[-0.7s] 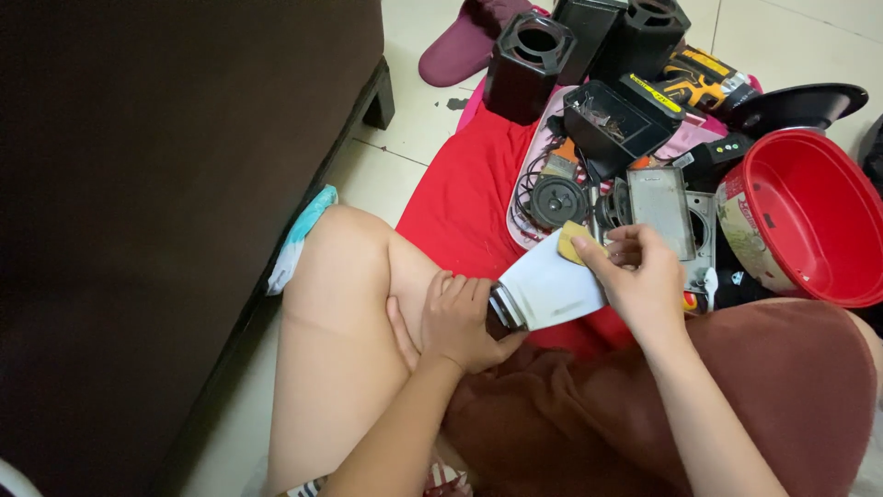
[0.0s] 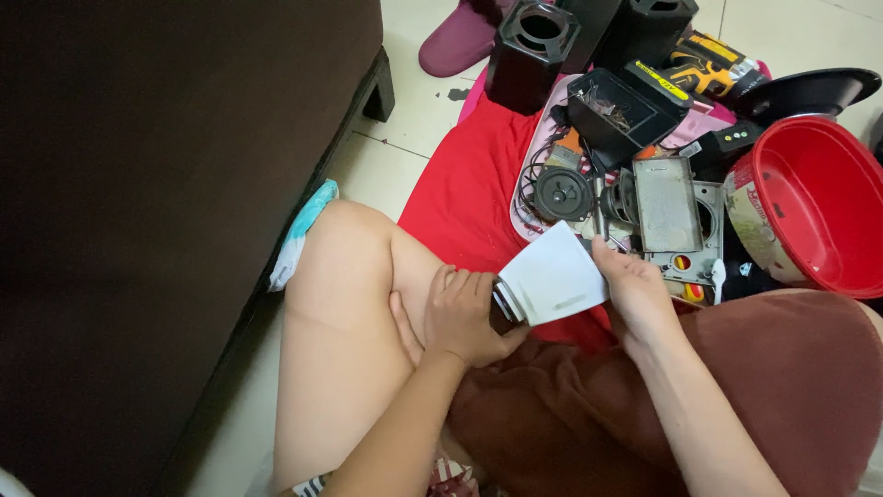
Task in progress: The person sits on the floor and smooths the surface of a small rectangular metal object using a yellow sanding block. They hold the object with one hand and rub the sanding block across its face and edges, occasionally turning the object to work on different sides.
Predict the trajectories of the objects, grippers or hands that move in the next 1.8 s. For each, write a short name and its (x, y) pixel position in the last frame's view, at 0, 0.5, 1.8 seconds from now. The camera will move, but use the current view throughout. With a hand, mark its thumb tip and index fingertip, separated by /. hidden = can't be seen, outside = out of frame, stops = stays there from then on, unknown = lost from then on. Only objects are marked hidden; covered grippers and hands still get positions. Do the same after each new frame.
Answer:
right hand: (601, 239)/(576, 253) (570, 268)/(579, 252) (589, 242)/(585, 233)

